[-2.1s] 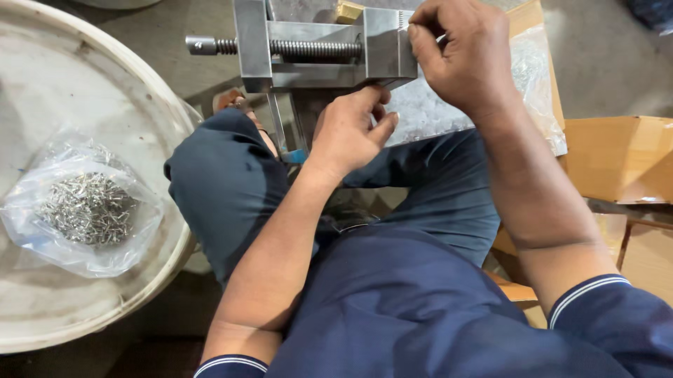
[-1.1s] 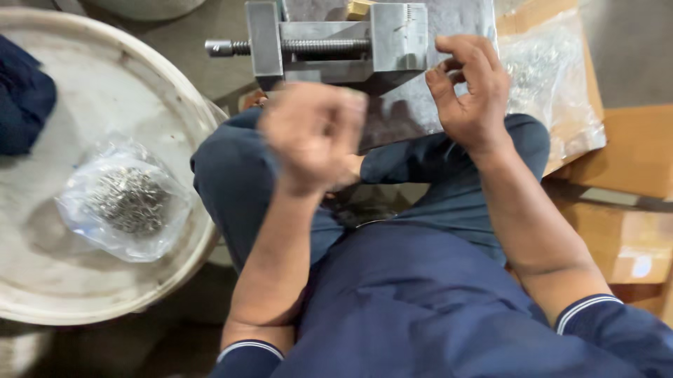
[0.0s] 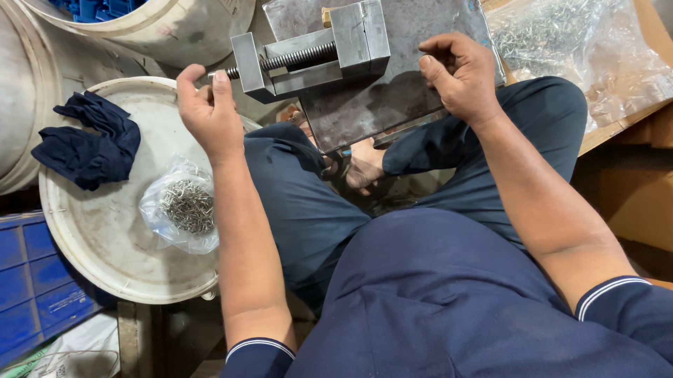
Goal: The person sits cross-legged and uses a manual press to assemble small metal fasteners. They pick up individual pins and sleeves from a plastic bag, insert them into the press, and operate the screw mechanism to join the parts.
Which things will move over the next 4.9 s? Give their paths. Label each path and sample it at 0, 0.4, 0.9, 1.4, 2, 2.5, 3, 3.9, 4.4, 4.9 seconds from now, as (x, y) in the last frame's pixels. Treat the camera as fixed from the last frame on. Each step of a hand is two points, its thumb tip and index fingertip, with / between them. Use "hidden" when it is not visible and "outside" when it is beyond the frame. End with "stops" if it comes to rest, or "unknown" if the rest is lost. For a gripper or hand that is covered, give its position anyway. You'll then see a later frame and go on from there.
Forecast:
vise screw with handle: (228, 75) (226, 75) (229, 77) (246, 87) stops
handful of small metal pins: hidden hidden hidden hidden hidden hidden (593, 96) (434, 59) (426, 61) (426, 61)
small metal pin: hidden hidden hidden hidden hidden hidden hidden hidden (449, 49) (421, 102)
left hand: (221, 74)/(206, 69) (215, 83)/(193, 66) (228, 84)/(211, 70) (202, 168)/(192, 163) (240, 176)/(232, 174) (239, 175)/(231, 171) (235, 164)/(226, 162) (293, 142)/(282, 144) (369, 122)/(365, 121) (419, 104)/(413, 124)
right hand: (421, 59)/(424, 49) (419, 59)/(423, 50) (423, 62)/(425, 52) (601, 76)/(590, 82) (546, 103)/(559, 85) (556, 94)/(560, 86) (581, 90)/(586, 88) (444, 50)/(443, 46) (454, 46)/(451, 45) (425, 111)/(413, 81)

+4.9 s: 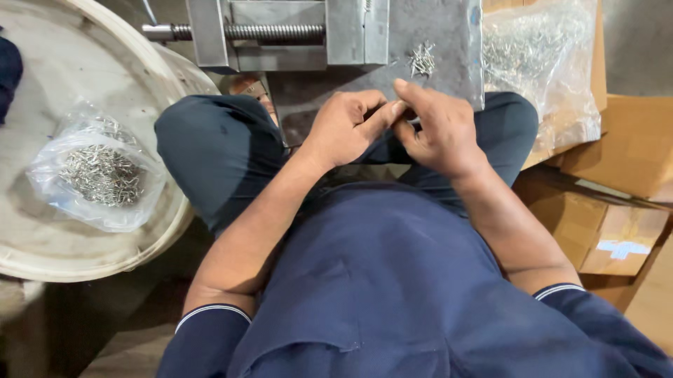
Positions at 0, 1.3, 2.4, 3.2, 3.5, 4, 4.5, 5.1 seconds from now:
small metal pin: (400, 105) (393, 10) hidden hidden hidden hidden hidden hidden
small metal pin: hidden hidden (412, 59) (392, 94) (394, 20) (384, 15) hidden hidden
left hand: (397, 107)/(383, 125) (389, 105)/(388, 108) (384, 98)/(385, 99) (387, 100)/(392, 101) (391, 104)/(393, 96) (394, 104)/(395, 95) (391, 104)/(390, 97) (387, 106)/(388, 95)
right hand: (398, 115)/(402, 83) (409, 11)/(412, 13) (410, 60)/(419, 52) (401, 93)/(405, 91) (409, 22)/(410, 20) (398, 16)/(398, 12) (454, 79)/(458, 71) (442, 70)/(447, 63)

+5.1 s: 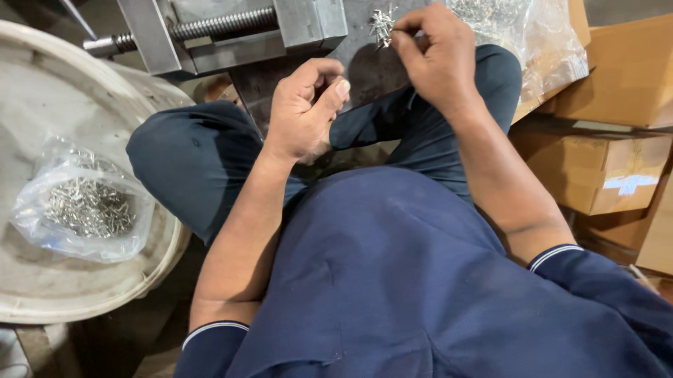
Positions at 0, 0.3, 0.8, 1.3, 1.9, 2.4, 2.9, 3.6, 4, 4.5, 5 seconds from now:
small metal pin: (390, 34) (399, 37) (353, 90) (348, 86) (343, 80) outside hidden hidden hidden hidden hidden
small metal pin: hidden hidden hidden hidden hidden hidden hidden (388, 44) (380, 46) (351, 75) (352, 77)
left hand: (345, 87)/(345, 76) (342, 88)/(341, 80) (362, 96)/(349, 91) (358, 88)/(344, 95) (334, 79)/(342, 92) (346, 89)/(347, 91) (348, 89)/(345, 84) (345, 88)/(341, 85) (345, 89)/(343, 82) (348, 88)/(352, 85) (347, 91)/(344, 90)
right hand: (399, 38)/(403, 29) (409, 31)/(415, 30) (363, 89)/(362, 83) (364, 83)/(351, 72) (350, 82)/(351, 77) outside outside (394, 59)/(393, 36) (387, 51)/(393, 47) (364, 70)/(362, 68) (357, 74)/(362, 72)

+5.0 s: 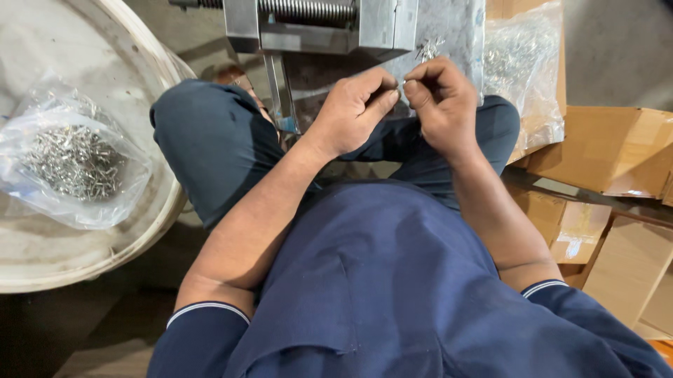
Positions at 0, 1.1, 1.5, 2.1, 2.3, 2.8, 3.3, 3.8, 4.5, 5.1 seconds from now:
small metal pin: (402, 83) (402, 4) hidden hidden hidden hidden hidden hidden hidden hidden
small metal pin: hidden hidden hidden hidden hidden (418, 74) (436, 66) (424, 73) (400, 83) (411, 31)
left hand: (396, 94)/(392, 93) (403, 96)/(400, 84) (397, 96)/(397, 84) (394, 93)/(393, 84) (394, 94)/(391, 83) (403, 96)/(394, 87) (401, 105)/(392, 93) (402, 104)/(395, 85) (396, 91)/(388, 89) (398, 90)/(391, 71)
right hand: (407, 81)/(412, 80) (414, 7)/outside (461, 25)/(466, 29) (428, 72)/(432, 68) (440, 60)/(441, 55) (423, 84)/(428, 69) (441, 59)/(446, 59) (433, 71)/(431, 74) (409, 78)/(410, 80) (418, 34)/(426, 32)

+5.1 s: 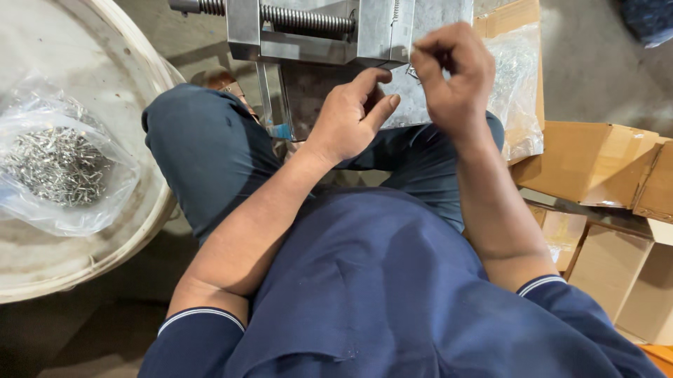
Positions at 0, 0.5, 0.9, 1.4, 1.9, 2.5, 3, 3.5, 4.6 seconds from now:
small metal pin: (410, 46) (398, 19) (396, 21) hidden hidden hidden hidden hidden hidden
small metal pin: hidden hidden hidden hidden (431, 80) (409, 91) (397, 95) (408, 42) (405, 24)
left hand: (396, 101)/(389, 83) (398, 110)/(392, 90) (399, 111)/(394, 91) (400, 107)/(396, 86) (398, 106)/(393, 91) (397, 105)/(395, 81) (397, 103)/(386, 108) (401, 108)/(397, 92) (402, 114)/(400, 96)
right hand: (417, 49)/(424, 48) (405, 17)/(413, 16) (405, 17)/(408, 12) (443, 48)/(450, 42) (430, 85)/(436, 77) (426, 89)/(424, 95) (402, 99)/(404, 94) (422, 44)/(422, 44) (414, 22)/(421, 26)

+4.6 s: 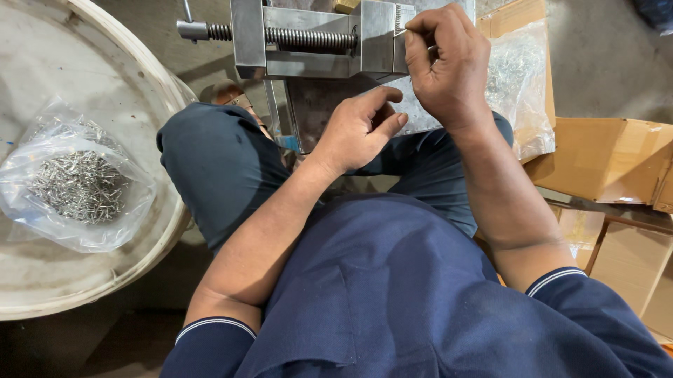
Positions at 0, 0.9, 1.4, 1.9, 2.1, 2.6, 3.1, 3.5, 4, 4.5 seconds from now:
small metal pin: hidden hidden hidden (433, 87) (424, 100) (398, 106) (397, 39) stops
left hand: (403, 119)/(400, 102) (405, 122)/(402, 104) (401, 118)/(397, 100) (403, 117)/(399, 101) (403, 115)/(400, 92) (393, 108)/(391, 117) (400, 116)/(393, 106) (402, 121)/(395, 107) (403, 125)/(395, 108) (406, 126)/(397, 110)
right hand: (410, 30)/(416, 33) (408, 36)/(407, 35) (461, 61)/(465, 56) (438, 92)/(442, 90) (433, 99)/(431, 103) (403, 107)/(409, 103) (408, 40)/(413, 41) (405, 40)/(410, 43) (408, 40)/(414, 43) (406, 38)/(412, 36)

